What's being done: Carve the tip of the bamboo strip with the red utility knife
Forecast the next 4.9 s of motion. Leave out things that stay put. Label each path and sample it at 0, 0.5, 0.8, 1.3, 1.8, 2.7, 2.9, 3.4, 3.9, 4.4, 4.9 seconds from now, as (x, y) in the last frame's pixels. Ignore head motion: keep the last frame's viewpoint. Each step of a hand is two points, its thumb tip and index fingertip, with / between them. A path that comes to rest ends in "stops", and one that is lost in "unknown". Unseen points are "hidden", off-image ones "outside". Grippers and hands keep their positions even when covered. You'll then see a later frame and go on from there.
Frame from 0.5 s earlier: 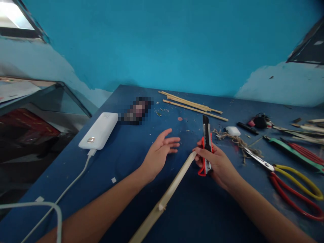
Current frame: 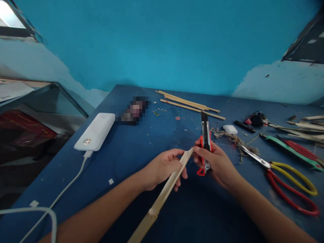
long pointed bamboo strip: (161, 198) (163, 197) (160, 195) (158, 195) (162, 197) (154, 194) (155, 198) (156, 199) (155, 198) (156, 196) (160, 198)
red and black utility knife: (206, 144) (204, 144) (204, 144) (201, 148) (208, 155) (202, 161) (199, 165) (195, 166) (195, 167) (196, 166) (204, 163)
left hand: (185, 167)/(192, 159) (186, 163)/(188, 163) (184, 158)/(186, 161) (182, 153)/(184, 162) (186, 152)/(193, 161) (180, 152)/(184, 158) (183, 165)/(183, 164) (193, 168)/(186, 167) (193, 166)/(186, 167) (191, 167)/(185, 164) (188, 170)/(184, 166)
right hand: (195, 147)/(196, 145) (198, 146)/(195, 147) (202, 141)/(195, 145) (201, 147)/(192, 149) (193, 156)/(199, 156) (194, 156)/(202, 167) (191, 160)/(199, 171) (190, 163)/(198, 175) (189, 163)/(201, 174) (190, 160)/(199, 173) (194, 152)/(201, 167)

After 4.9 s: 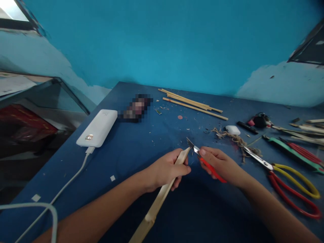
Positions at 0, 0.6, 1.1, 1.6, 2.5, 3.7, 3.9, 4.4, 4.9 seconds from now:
long pointed bamboo strip: (161, 196) (158, 199) (156, 199) (160, 200) (161, 197) (166, 202) stops
red and black utility knife: (206, 163) (202, 165) (198, 167) (195, 166) (203, 165) (194, 167) (193, 165) stops
left hand: (190, 169)/(186, 165) (191, 168)/(185, 168) (197, 167)/(186, 164) (194, 163)/(183, 162) (194, 166)/(182, 163) (194, 163)/(188, 171) (193, 161)/(189, 170) (192, 160)/(183, 167) (194, 160)/(186, 168)
right hand: (197, 151)/(203, 167) (193, 156)/(202, 169) (192, 160)/(201, 174) (190, 159)/(199, 172) (195, 150)/(201, 168) (188, 155)/(197, 172) (188, 154)/(196, 170) (189, 153)/(196, 170) (190, 151)/(196, 169)

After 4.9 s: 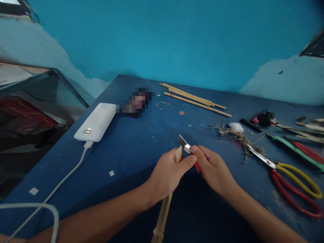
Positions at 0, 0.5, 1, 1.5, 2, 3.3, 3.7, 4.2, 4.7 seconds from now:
long pointed bamboo strip: (167, 200) (170, 201) (170, 202) (166, 204) (165, 208) (170, 201) stops
red and black utility knife: (195, 160) (201, 167) (200, 167) (195, 164) (192, 161) (202, 168) stops
left hand: (195, 156)/(187, 165) (201, 164)/(190, 164) (199, 164)/(188, 166) (194, 158)/(188, 162) (191, 155)/(186, 157) (202, 165)/(189, 167) (202, 168)/(189, 169) (203, 169)/(191, 169) (202, 168)/(192, 168)
right hand: (192, 147)/(197, 166) (193, 154)/(202, 171) (193, 156)/(204, 172) (190, 153)/(200, 170) (189, 149)/(196, 168) (195, 156)/(207, 172) stops

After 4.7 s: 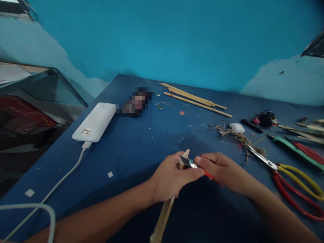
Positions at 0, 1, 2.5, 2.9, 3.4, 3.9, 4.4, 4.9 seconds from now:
long pointed bamboo strip: (168, 203) (168, 208) (168, 205) (168, 207) (167, 210) (167, 207) (170, 203) (171, 199)
red and black utility knife: (202, 169) (200, 168) (200, 169) (199, 168) (194, 163) (194, 160) (201, 167) (199, 165)
left hand: (203, 170)/(193, 170) (201, 167)/(191, 175) (201, 167)/(192, 171) (201, 168)/(189, 176) (194, 158)/(193, 161) (194, 158)/(189, 164) (201, 165)/(191, 166) (194, 164)/(189, 160)
right hand: (194, 158)/(206, 174) (194, 158)/(209, 173) (193, 156)/(205, 172) (194, 156)/(207, 173) (192, 152)/(202, 170) (192, 148)/(199, 166) (194, 153)/(203, 171) (194, 152)/(202, 168)

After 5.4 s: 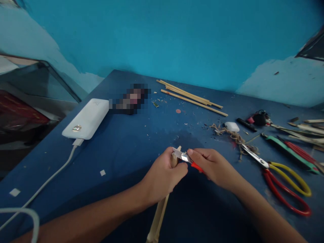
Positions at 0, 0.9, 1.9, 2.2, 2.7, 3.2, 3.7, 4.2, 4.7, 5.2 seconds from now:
long pointed bamboo strip: (163, 200) (174, 198) (160, 202) (159, 202) (156, 200) (156, 199) (158, 204) (158, 203) (155, 205) (154, 200)
red and black utility knife: (193, 164) (210, 154) (197, 162) (197, 161) (196, 161) (196, 162) (195, 162) (192, 160) stops
left hand: (185, 164)/(182, 162) (196, 164)/(192, 176) (191, 162)/(185, 167) (190, 162)/(185, 169) (191, 165)/(185, 166) (191, 162)/(185, 165) (189, 159)/(184, 166) (187, 156)/(182, 163) (185, 154)/(179, 164) (187, 155)/(183, 161)
right hand: (188, 151)/(198, 167) (193, 150)/(199, 151) (194, 170)/(195, 172) (194, 168)/(198, 169) (194, 169)/(198, 171) (193, 169)/(195, 171) (191, 169)/(196, 171) (186, 164)/(194, 169) (185, 161)/(194, 169) (184, 161)/(194, 168)

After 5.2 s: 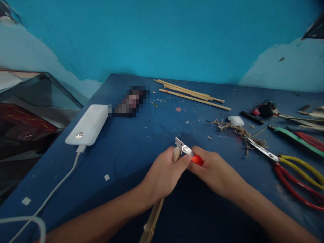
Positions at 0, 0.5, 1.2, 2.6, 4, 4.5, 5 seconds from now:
red and black utility knife: (195, 158) (200, 163) (198, 162) (197, 160) (198, 160) (197, 159) (204, 151)
left hand: (190, 154)/(186, 161) (195, 161)/(190, 164) (195, 162)/(189, 168) (193, 158)/(184, 162) (187, 158)/(188, 163) (188, 155)/(185, 162) (189, 159)/(182, 167)
right hand: (187, 160)/(198, 167) (190, 168)/(196, 171) (190, 168)/(197, 171) (188, 166)/(199, 169) (189, 161)/(200, 171) (187, 165)/(197, 168) (192, 148)/(203, 158)

